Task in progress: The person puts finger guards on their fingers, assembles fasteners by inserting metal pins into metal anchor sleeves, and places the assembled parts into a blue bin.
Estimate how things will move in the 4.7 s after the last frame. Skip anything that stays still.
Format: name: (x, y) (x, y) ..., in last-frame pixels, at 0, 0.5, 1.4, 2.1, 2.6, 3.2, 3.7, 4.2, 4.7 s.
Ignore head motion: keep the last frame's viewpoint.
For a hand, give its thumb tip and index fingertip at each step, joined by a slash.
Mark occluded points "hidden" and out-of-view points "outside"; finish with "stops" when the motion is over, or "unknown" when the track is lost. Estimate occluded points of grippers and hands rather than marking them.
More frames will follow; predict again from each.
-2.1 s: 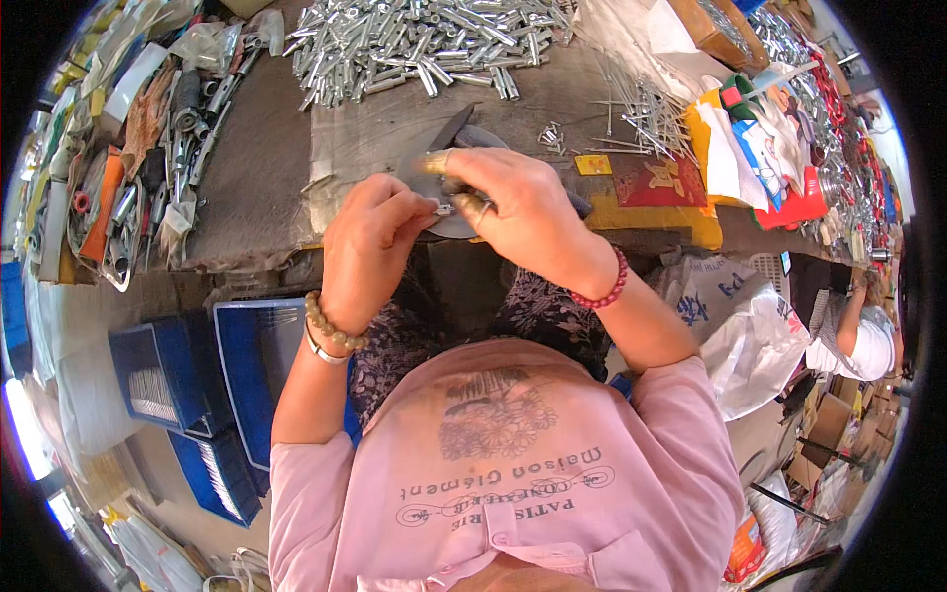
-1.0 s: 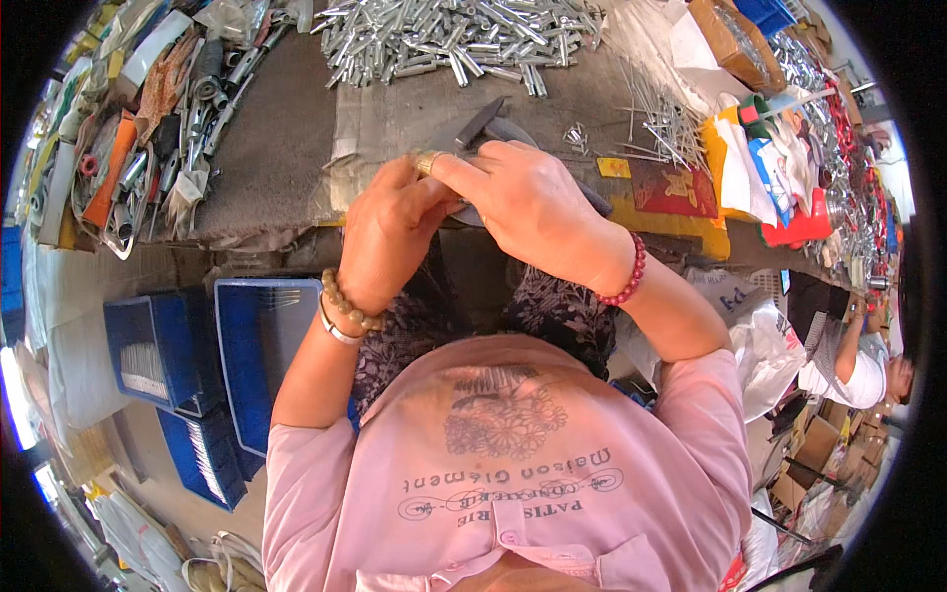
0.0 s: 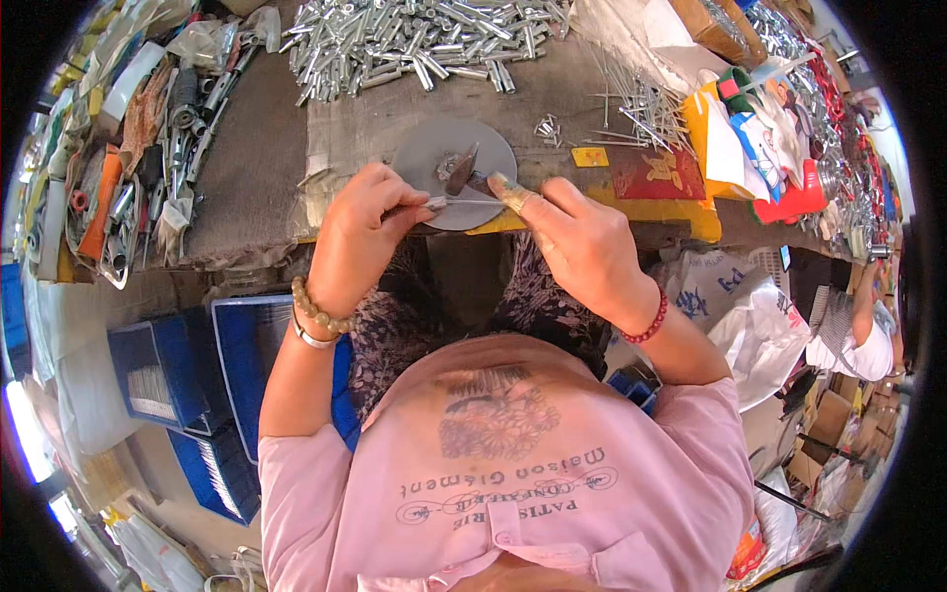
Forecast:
small hammer with dark handle: (479, 179) (471, 173) (504, 160) stops
metal anchor sleeve with pin: (448, 201) (442, 201) (442, 215) (420, 232) (356, 272) (299, 336) hidden hidden hidden
left hand: (419, 215)/(416, 200) (414, 217)/(411, 201) (415, 219)/(416, 195) (419, 233)/(394, 198) (341, 275)/(312, 244) (285, 332)/(279, 333) (227, 315)/(233, 320) (371, 97)/(392, 79) (403, 82)/(413, 68)
right hand: (541, 222)/(495, 183) (525, 219)/(484, 180) (499, 242)/(500, 235) (468, 285)/(460, 268) (419, 315)/(394, 279) (496, 233)/(477, 201) (486, 243)/(474, 223) (520, 228)/(518, 209) (616, 149)/(616, 147)

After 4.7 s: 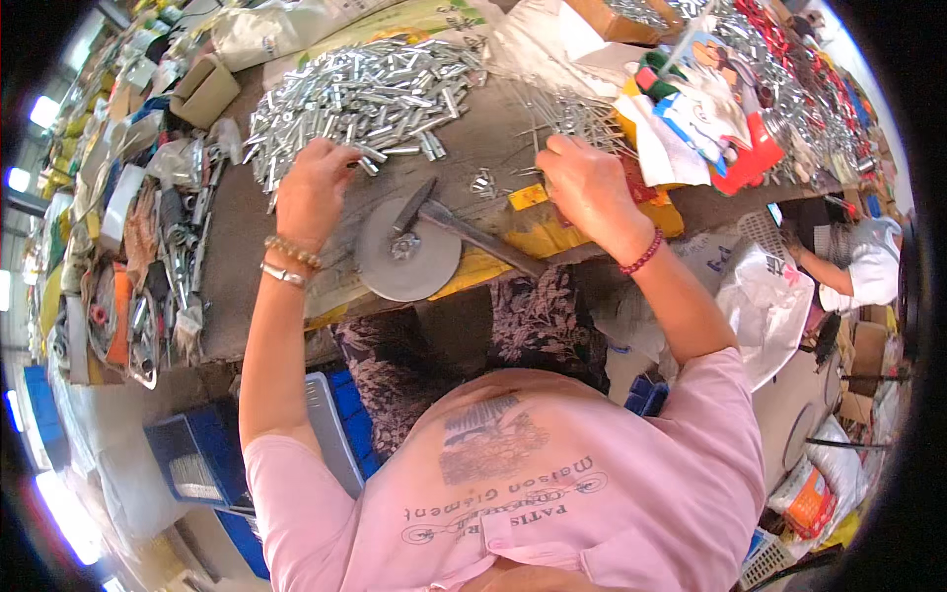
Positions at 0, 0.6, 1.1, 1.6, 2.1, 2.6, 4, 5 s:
silver metal anchor sleeve: (355, 160) (363, 243) (391, 275) (394, 274) (395, 272) (398, 276) (398, 271) (395, 269)
thin metal pin: hidden (522, 161) (415, 266) (417, 266) (410, 267) (434, 258) (419, 262) hidden
left hand: (351, 171)/(355, 157) (359, 254)/(358, 237) (385, 286)/(379, 274) (382, 287)/(381, 270) (384, 285)/(383, 269) (387, 287)/(385, 277) (386, 282)/(384, 272) (385, 282)/(384, 269)
right hand: (555, 176)/(553, 175) (519, 192)/(512, 167) (454, 262)/(451, 259) (449, 262)/(450, 263) (442, 270)/(444, 269) (431, 162)/(429, 153) (420, 264)/(414, 254) (414, 265)/(407, 256)

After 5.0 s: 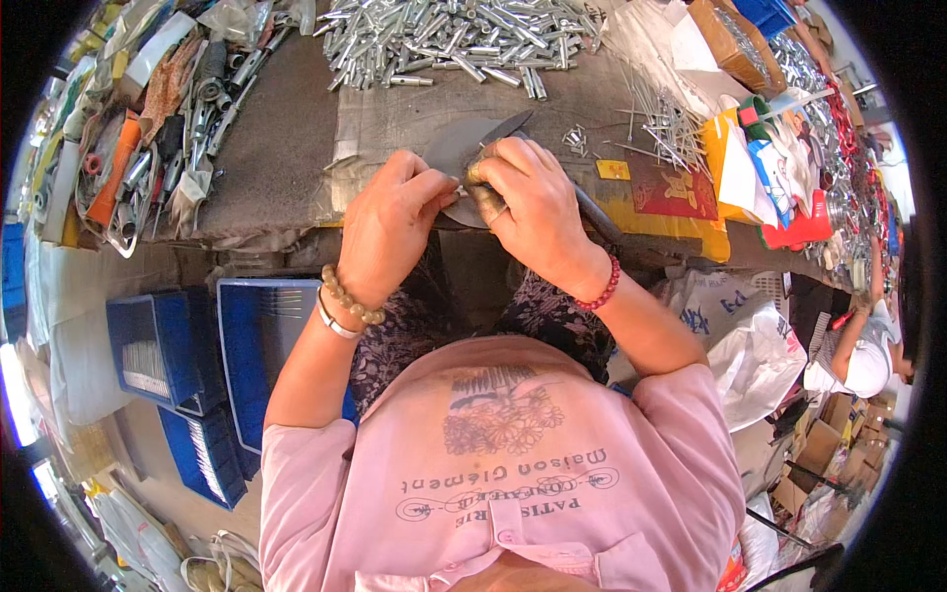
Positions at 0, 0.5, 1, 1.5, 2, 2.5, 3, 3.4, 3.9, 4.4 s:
small hammer with dark handle: (518, 132) (518, 132) (533, 154) (495, 182) (502, 158) (517, 147) stops
silver metal anchor sleeve: (459, 189) (458, 190) (462, 191) (458, 191) (457, 197) (452, 201) (384, 208) (278, 328) hidden hidden
thin metal pin: hidden hidden (502, 186) (482, 190) (495, 197) (478, 247) (424, 275) (305, 337) hidden hidden
left hand: (442, 200)/(447, 186) (441, 198)/(446, 183) (444, 198)/(447, 184) (441, 198)/(444, 183) (435, 203)/(442, 186) (439, 220)/(435, 181) (381, 238)/(359, 203) (281, 324)/(276, 321) (287, 311)/(279, 322) (224, 190)/(235, 186)
right hand: (483, 192)/(481, 180) (481, 186)/(479, 177) (558, 186)/(552, 150) (551, 223)/(512, 188) (541, 194)/(525, 164) (493, 281)/(493, 255) (492, 281)/(475, 242) (541, 221)/(531, 196) (549, 222)/(541, 199) (515, 240)/(505, 221)

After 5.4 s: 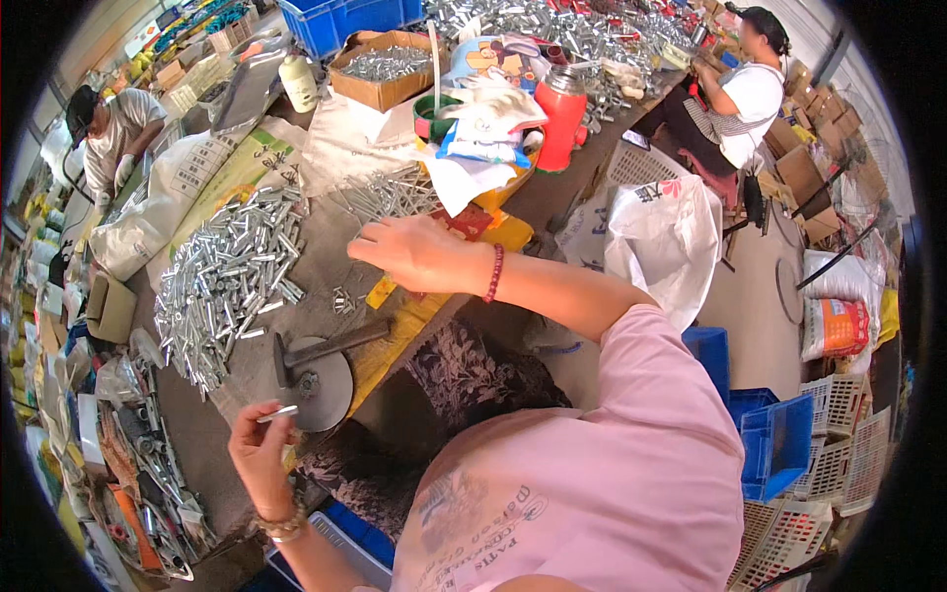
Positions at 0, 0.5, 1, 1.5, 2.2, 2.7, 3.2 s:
silver metal anchor sleeve: (278, 413) (312, 414) (315, 413) stops
left hand: (276, 415)/(268, 400) (311, 424)/(303, 415) stops
right hand: (383, 270)/(364, 256) (353, 381)/(342, 376) (351, 391)/(337, 389) (352, 385)/(340, 379) (350, 382)/(350, 381) (351, 380)/(334, 382) (340, 362)/(339, 360)

